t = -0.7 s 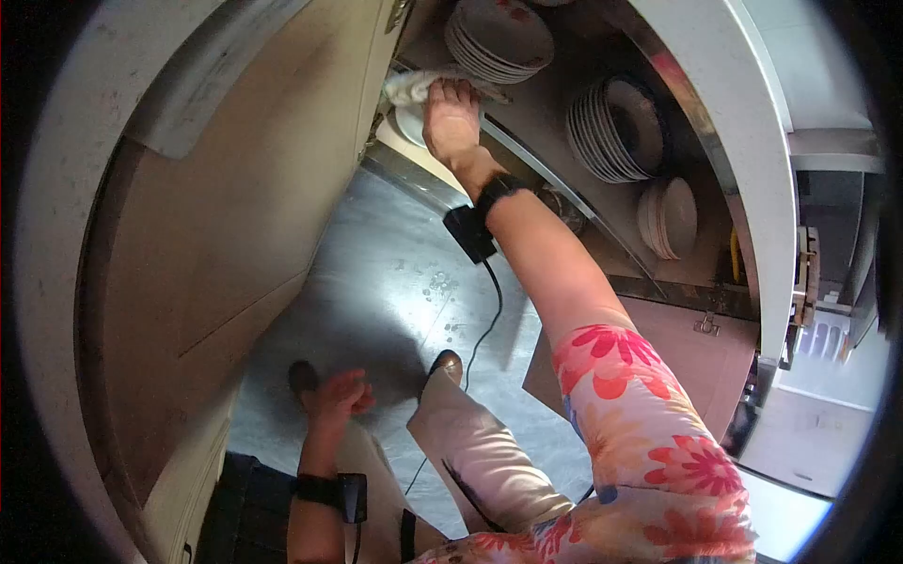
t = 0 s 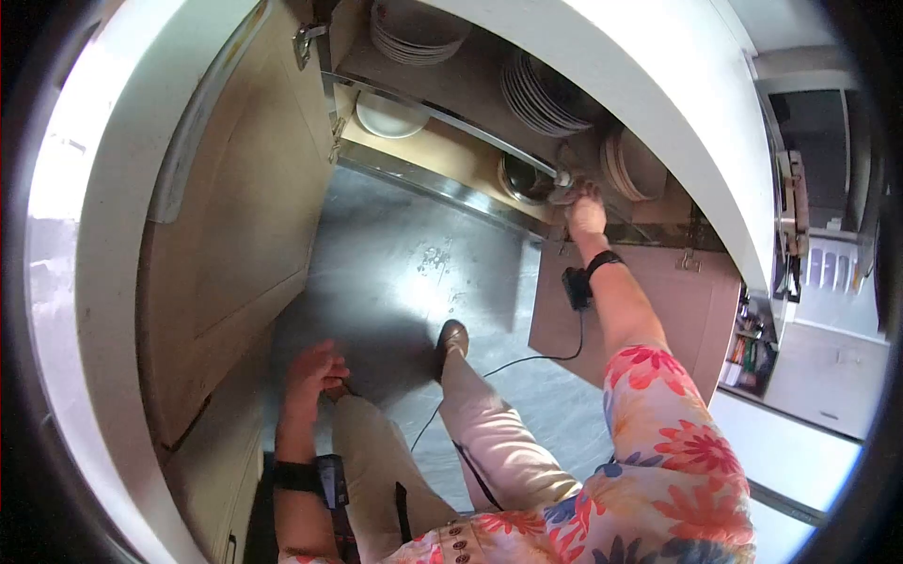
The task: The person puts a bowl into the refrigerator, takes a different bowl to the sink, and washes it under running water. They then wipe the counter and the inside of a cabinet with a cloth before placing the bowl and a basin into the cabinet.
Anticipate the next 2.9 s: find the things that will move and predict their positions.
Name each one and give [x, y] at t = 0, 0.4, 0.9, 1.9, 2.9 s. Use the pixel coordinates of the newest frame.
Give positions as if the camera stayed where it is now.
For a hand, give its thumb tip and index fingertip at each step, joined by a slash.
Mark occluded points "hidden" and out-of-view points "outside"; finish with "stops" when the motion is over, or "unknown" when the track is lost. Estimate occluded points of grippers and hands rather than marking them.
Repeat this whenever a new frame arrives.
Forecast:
light gray cleaning cloth: [567, 188] [610, 349] [699, 420] [693, 281] hidden
beige cabinet door: [240, 214] [240, 214] [445, 154] [698, 124] hidden
beige cabinet door: [657, 313] [657, 313] [665, 300] [746, 256] hidden
left hand: [331, 357]/[332, 347] [324, 434]/[267, 388] [369, 418]/[304, 377] [668, 220]/[658, 185] unknown
right hand: [572, 205]/[573, 186] [634, 336]/[627, 335] [709, 411]/[711, 397] [706, 250]/[693, 249] unknown

